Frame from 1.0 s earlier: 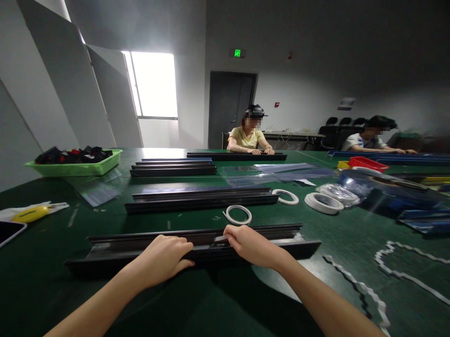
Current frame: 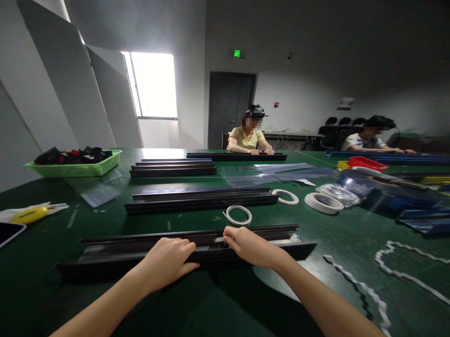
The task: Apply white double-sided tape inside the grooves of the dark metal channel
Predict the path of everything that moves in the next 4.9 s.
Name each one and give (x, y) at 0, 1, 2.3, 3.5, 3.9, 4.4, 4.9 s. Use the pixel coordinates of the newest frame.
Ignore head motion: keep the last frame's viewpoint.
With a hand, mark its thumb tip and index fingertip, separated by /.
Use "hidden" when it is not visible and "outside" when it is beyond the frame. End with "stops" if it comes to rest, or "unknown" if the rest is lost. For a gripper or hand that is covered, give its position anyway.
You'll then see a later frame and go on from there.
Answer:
long dark metal channel: (192, 253) (184, 254) (184, 254) (182, 254) (173, 256) (172, 256) (163, 258)
left hand: (198, 262)/(192, 256) (191, 262)/(181, 261) (196, 262)/(194, 259) (195, 263)/(191, 260) (184, 263)/(178, 262) (198, 263)/(194, 259) (192, 263)/(187, 260)

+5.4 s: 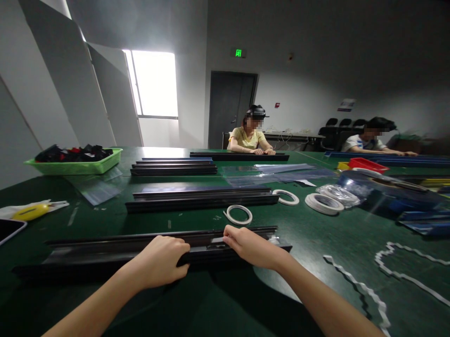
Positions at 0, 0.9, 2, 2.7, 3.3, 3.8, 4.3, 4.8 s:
long dark metal channel: (159, 256) (159, 256) (159, 256) (147, 257) (147, 256) (144, 256) (136, 258) (139, 258)
left hand: (187, 262)/(184, 261) (187, 262)/(185, 262) (197, 261)/(193, 258) (185, 262)/(181, 260) (198, 262)/(193, 258) (195, 263)/(191, 259) (199, 263)/(194, 257) (215, 259)/(210, 254)

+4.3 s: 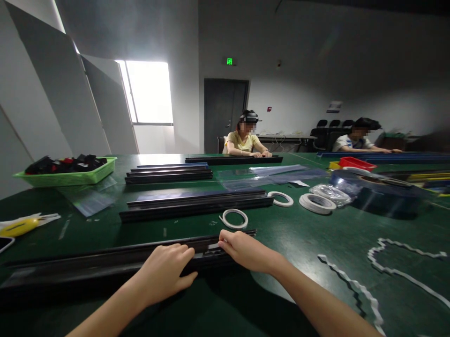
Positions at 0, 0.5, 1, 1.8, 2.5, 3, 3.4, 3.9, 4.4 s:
long dark metal channel: (129, 269) (133, 268) (136, 267) (139, 263) (139, 262) (140, 264) stops
left hand: (194, 270)/(190, 264) (211, 265)/(206, 260) (214, 262)/(204, 258) (212, 262)/(206, 257) stops
right hand: (220, 242)/(222, 247) (222, 241)/(224, 247) (224, 238)/(226, 241) (225, 238)/(227, 242) (229, 238)/(228, 240) (225, 237)/(228, 240) (223, 239)/(227, 240) (228, 240)/(228, 241) (224, 239)/(225, 239)

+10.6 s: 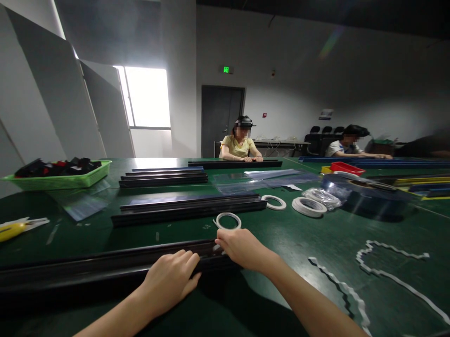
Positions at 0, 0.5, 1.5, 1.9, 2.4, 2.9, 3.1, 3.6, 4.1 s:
crinkled white tape backing strip: (217, 247) (219, 246) (221, 245) (222, 244) (222, 244) (223, 243) stops
right hand: (217, 240)/(223, 243) (221, 237)/(225, 241) (223, 235)/(224, 239) (222, 233)/(225, 235) (220, 234)/(224, 232) (222, 230)/(224, 230) (223, 229)/(224, 229) stops

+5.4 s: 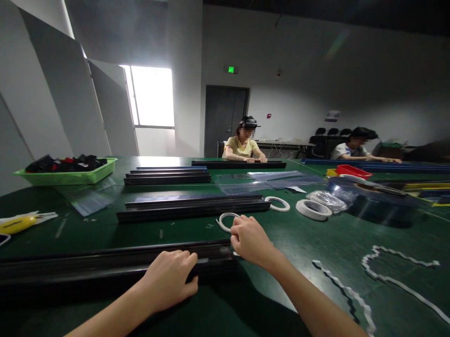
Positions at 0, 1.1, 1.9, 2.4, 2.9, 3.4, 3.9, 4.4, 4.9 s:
thin white tape roll: (231, 222) (229, 222) (227, 212) (225, 217) (228, 220) (213, 236) (214, 238) (224, 235) (216, 234)
crinkled white tape backing strip: (236, 253) (272, 247) stops
right hand: (234, 235)/(236, 242) (234, 232)/(227, 225) (216, 235)/(215, 228) (220, 228)/(223, 236) (215, 235)/(218, 230) (203, 279)/(211, 263) (203, 276)/(211, 263) (217, 268)/(225, 262) (203, 268)/(213, 259)

